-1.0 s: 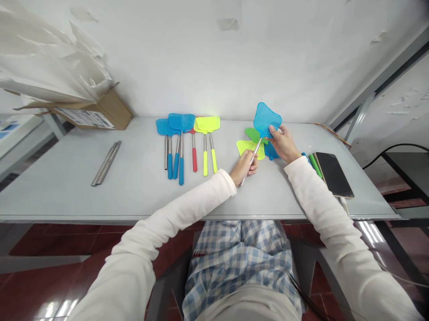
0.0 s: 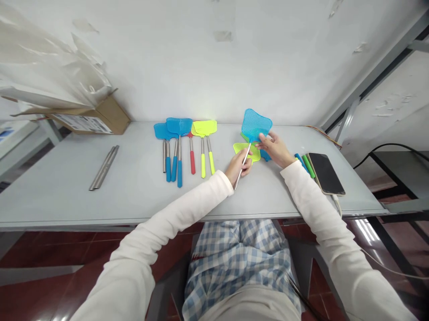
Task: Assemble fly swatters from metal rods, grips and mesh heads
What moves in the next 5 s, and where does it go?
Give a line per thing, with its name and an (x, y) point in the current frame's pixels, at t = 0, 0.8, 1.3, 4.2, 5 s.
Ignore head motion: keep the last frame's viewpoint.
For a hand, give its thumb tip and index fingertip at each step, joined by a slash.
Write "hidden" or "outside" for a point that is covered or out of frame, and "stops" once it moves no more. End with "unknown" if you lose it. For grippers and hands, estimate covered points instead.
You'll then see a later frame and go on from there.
metal rod: (243, 166) (243, 153) (237, 143) (188, 154) (188, 154)
blue mesh head: (256, 126) (214, 113) (191, 121) (183, 128) (183, 128)
blue grip: hidden (285, 168) (270, 153) (190, 171) (190, 171)
metal rod: (107, 168) (107, 168) (107, 168) (122, 163) (243, 176)
blue mesh head: (265, 155) (265, 155) (265, 155) (285, 132) (264, 134)
left hand: (246, 147)/(251, 154) (234, 134)/(237, 139) (222, 130)/(224, 137) (128, 158)/(118, 160) (252, 164)/(249, 169)
right hand: (260, 131)/(262, 132) (284, 172)/(278, 163) (264, 154)/(260, 151) (285, 131)/(291, 131) (263, 140)/(262, 140)

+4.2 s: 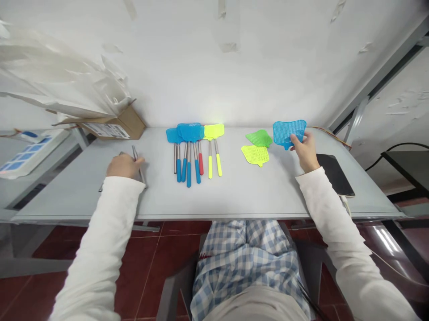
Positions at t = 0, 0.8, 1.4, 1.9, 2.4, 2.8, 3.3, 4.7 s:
metal rod: (138, 164) (248, 176) (247, 174) (243, 178) (242, 178) (243, 163) (240, 146) (242, 146)
blue mesh head: (289, 133) (267, 135) (267, 134) (264, 137) (264, 137) (228, 117) (193, 129) (200, 129)
blue grip: (305, 164) (305, 164) (305, 164) (305, 164) (305, 164) (310, 167) (290, 154) (263, 154)
left hand: (143, 160)/(134, 161) (257, 165)/(253, 170) (257, 162)/(254, 169) (256, 158)/(252, 169) (257, 153)/(253, 167) (239, 138)/(249, 149) (223, 133)/(232, 138) (236, 137)/(244, 143)
right hand: (289, 133)/(296, 133) (267, 142)/(266, 141) (266, 142)/(266, 141) (262, 146)/(261, 146) (262, 149)/(261, 148) (304, 157)/(308, 158) (286, 156)/(289, 155) (253, 154)/(254, 152)

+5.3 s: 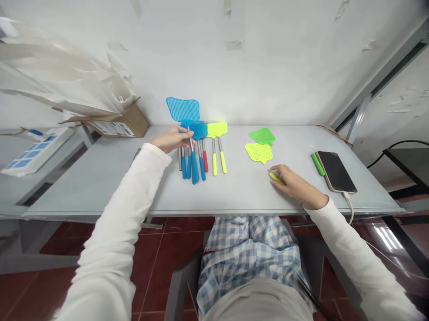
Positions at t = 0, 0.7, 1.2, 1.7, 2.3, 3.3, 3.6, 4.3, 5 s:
metal rod: (191, 145) (192, 150) (193, 154) stops
blue mesh head: (183, 110) (194, 129) stops
metal rod: (180, 158) (180, 157) (180, 157) (173, 159) (173, 160) (235, 140) (232, 140) (240, 152) (255, 155)
yellow grip: (276, 178) (288, 162) (290, 164) (293, 164) (287, 162) (264, 158) (257, 156) (239, 172) (242, 178)
yellow mesh head: (259, 152) (259, 152) (259, 152) (259, 152) (259, 152) (259, 152) (259, 152) (258, 156) (268, 119)
left hand: (197, 134)/(191, 135) (199, 141)/(193, 136) (180, 149)/(175, 150) (178, 151)/(173, 155) (176, 151)/(175, 152) (232, 136)/(233, 136) (246, 144)/(248, 144) (243, 149)/(247, 149) (256, 158)/(260, 163)
right hand: (272, 181)/(270, 173) (285, 163)/(284, 157) (285, 166)/(289, 160) (288, 167)/(293, 164) (285, 163)/(287, 162) (259, 156)/(255, 153) (255, 158)/(252, 156) (260, 165)/(270, 151) (267, 121)/(264, 125)

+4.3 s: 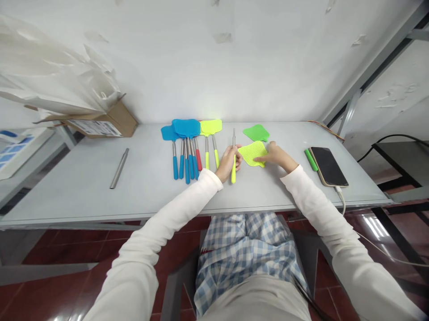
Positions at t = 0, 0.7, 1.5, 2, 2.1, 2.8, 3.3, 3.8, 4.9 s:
metal rod: (234, 150) (250, 153) (248, 153) (248, 154) (247, 154) (246, 152) (244, 151) (236, 142) (214, 143)
yellow grip: (233, 170) (236, 178) (235, 179) (233, 178) (234, 178) (233, 175) (232, 177) (228, 169) (215, 161)
yellow mesh head: (253, 153) (262, 115) (261, 119) (261, 120) (260, 121) (260, 119) (258, 119) (245, 106) (214, 125)
left hand: (237, 147)/(241, 147) (250, 155)/(255, 160) (250, 154)/(253, 160) (249, 153)/(252, 160) (249, 153)/(252, 159) (249, 150)/(251, 157) (247, 148)/(250, 156) (235, 139)/(242, 147) (160, 148)/(156, 145)
right hand: (255, 163)/(265, 148) (261, 117)/(258, 122) (260, 117)/(254, 123) (256, 119)/(252, 124) (258, 119)/(252, 125) (254, 122)/(251, 125) (252, 125)/(250, 126) (256, 124)/(252, 129) (308, 152)/(307, 156)

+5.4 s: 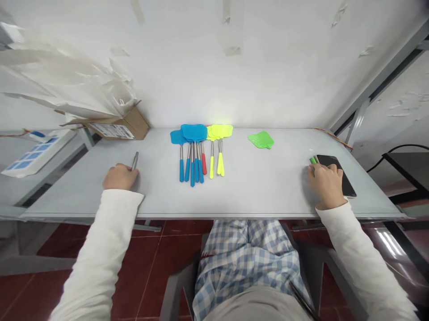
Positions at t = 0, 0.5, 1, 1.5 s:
metal rod: (133, 165) (212, 143) (234, 138) (239, 143)
green grip: (314, 162) (286, 168) (267, 157) (264, 157)
left hand: (143, 171)/(137, 170) (218, 137)/(219, 139) (238, 136)/(234, 137) (248, 145)/(243, 144)
right hand: (310, 169)/(308, 172) (286, 172)/(287, 170) (272, 160)/(270, 158) (268, 162)/(266, 160)

